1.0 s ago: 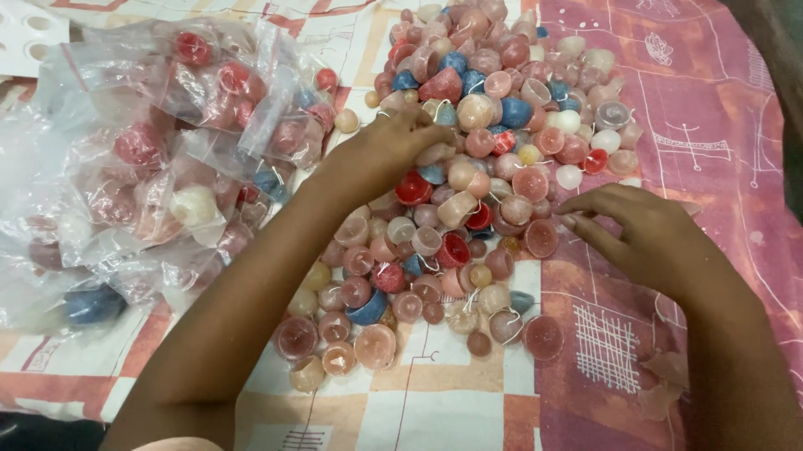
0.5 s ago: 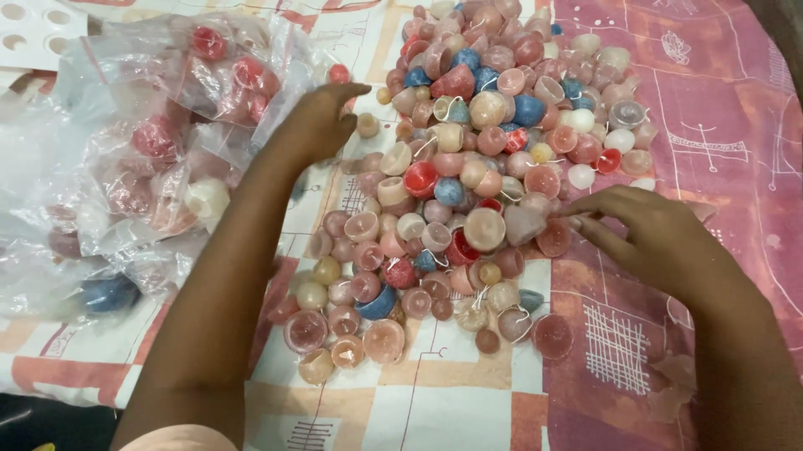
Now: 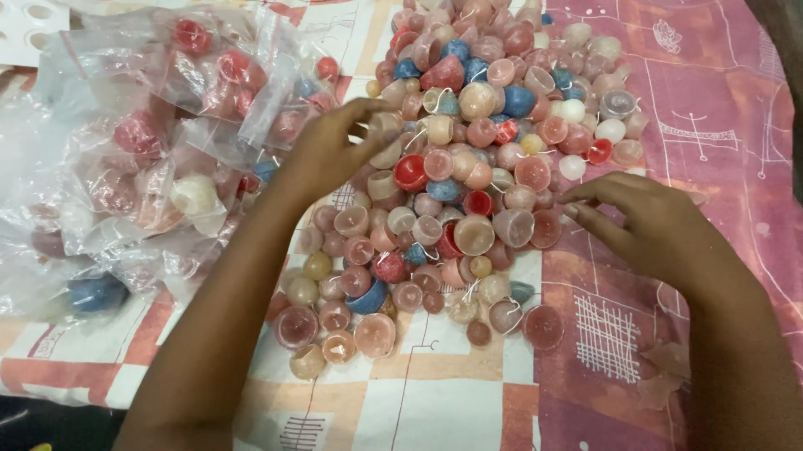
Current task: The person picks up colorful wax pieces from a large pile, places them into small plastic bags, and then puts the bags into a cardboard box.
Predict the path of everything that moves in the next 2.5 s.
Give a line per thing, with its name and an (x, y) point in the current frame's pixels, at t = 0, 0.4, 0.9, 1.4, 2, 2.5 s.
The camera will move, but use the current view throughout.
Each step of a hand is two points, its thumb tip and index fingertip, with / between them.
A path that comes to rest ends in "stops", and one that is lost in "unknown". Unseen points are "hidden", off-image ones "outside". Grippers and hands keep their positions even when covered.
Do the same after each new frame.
left hand: (395, 142)/(392, 112) (448, 207)/(457, 187) (492, 250)/(493, 268) (593, 386)/(594, 365) outside/(625, 424) outside/(656, 431)
right hand: (573, 217)/(567, 197) (575, 210)/(572, 194) (638, 237)/(635, 212) outside outside outside

